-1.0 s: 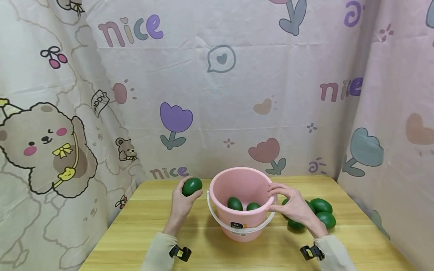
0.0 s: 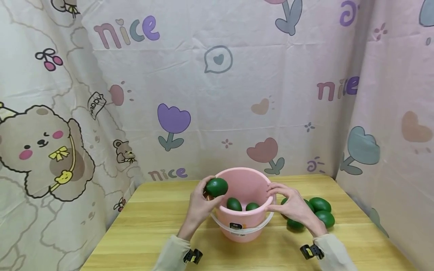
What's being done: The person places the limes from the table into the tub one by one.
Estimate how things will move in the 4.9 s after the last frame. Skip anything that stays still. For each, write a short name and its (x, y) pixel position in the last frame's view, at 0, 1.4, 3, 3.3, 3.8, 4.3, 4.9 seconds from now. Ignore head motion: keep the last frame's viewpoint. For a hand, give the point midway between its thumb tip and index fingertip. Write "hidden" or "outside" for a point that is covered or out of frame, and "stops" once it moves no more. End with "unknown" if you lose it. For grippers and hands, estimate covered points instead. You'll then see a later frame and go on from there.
left hand: (215, 188) (213, 188) (221, 209) stops
right hand: (263, 205) (262, 203) (310, 195) (318, 202) (322, 215) (321, 217) (323, 210)

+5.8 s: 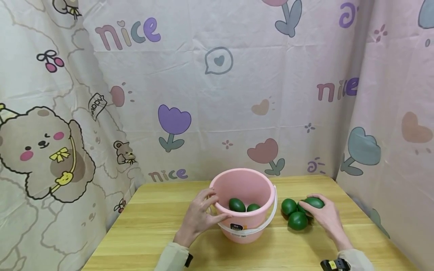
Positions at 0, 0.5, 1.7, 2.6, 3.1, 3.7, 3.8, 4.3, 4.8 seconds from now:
green lime: (313, 205) (296, 196) (263, 177) (256, 177) (255, 179) (248, 198) stops
right hand: (302, 201) (285, 191) (254, 176) (247, 177) (246, 178) (248, 176) (248, 176) (256, 174) (270, 178)

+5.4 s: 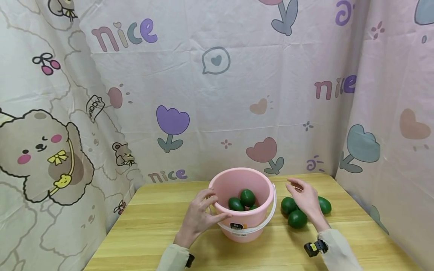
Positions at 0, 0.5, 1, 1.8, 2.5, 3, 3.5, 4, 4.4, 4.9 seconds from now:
green lime: (323, 205) (323, 205) (323, 205) (318, 205) (321, 204) (320, 196) (306, 187) (292, 180) (279, 175) (262, 174)
right hand: (286, 182) (305, 186) (321, 194) (319, 200) (321, 201) (317, 195) (301, 185) (284, 178) (269, 174) (253, 174)

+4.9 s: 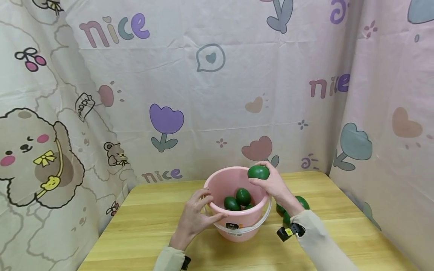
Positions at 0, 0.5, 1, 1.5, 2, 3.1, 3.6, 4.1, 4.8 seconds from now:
green lime: (258, 173) (247, 175) (243, 174) (223, 205) hidden hidden hidden hidden hidden
right hand: (249, 174) (236, 175) (235, 174) (238, 172) (246, 171) (273, 175) (286, 183) (297, 193) (299, 201)

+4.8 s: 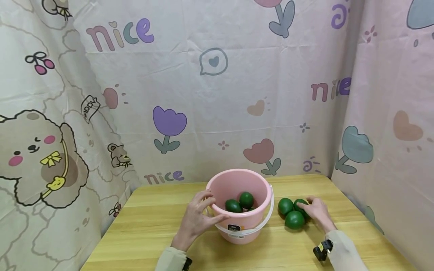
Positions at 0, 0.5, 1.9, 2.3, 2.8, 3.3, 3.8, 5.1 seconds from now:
green lime: (302, 208) (304, 207) (295, 187) (285, 181) (270, 176) (254, 173) (244, 175) (231, 205)
right hand: (301, 203) (301, 204) (287, 186) (276, 179) (263, 174) (245, 172) (235, 175) (252, 173)

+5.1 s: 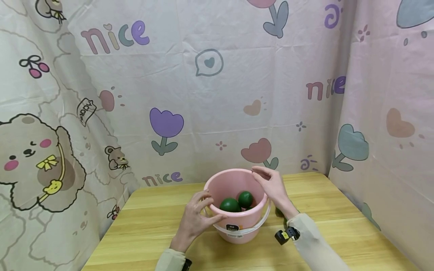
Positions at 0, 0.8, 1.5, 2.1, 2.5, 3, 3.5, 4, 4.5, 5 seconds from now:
green lime: (292, 217) (292, 217) (292, 217) (290, 217) (292, 218) (298, 211) (298, 199) (294, 190) (282, 183) (275, 179)
right hand: (249, 172) (277, 181) (290, 202) (289, 218) (287, 217) (293, 208) (293, 196) (285, 187) (276, 181) (269, 175)

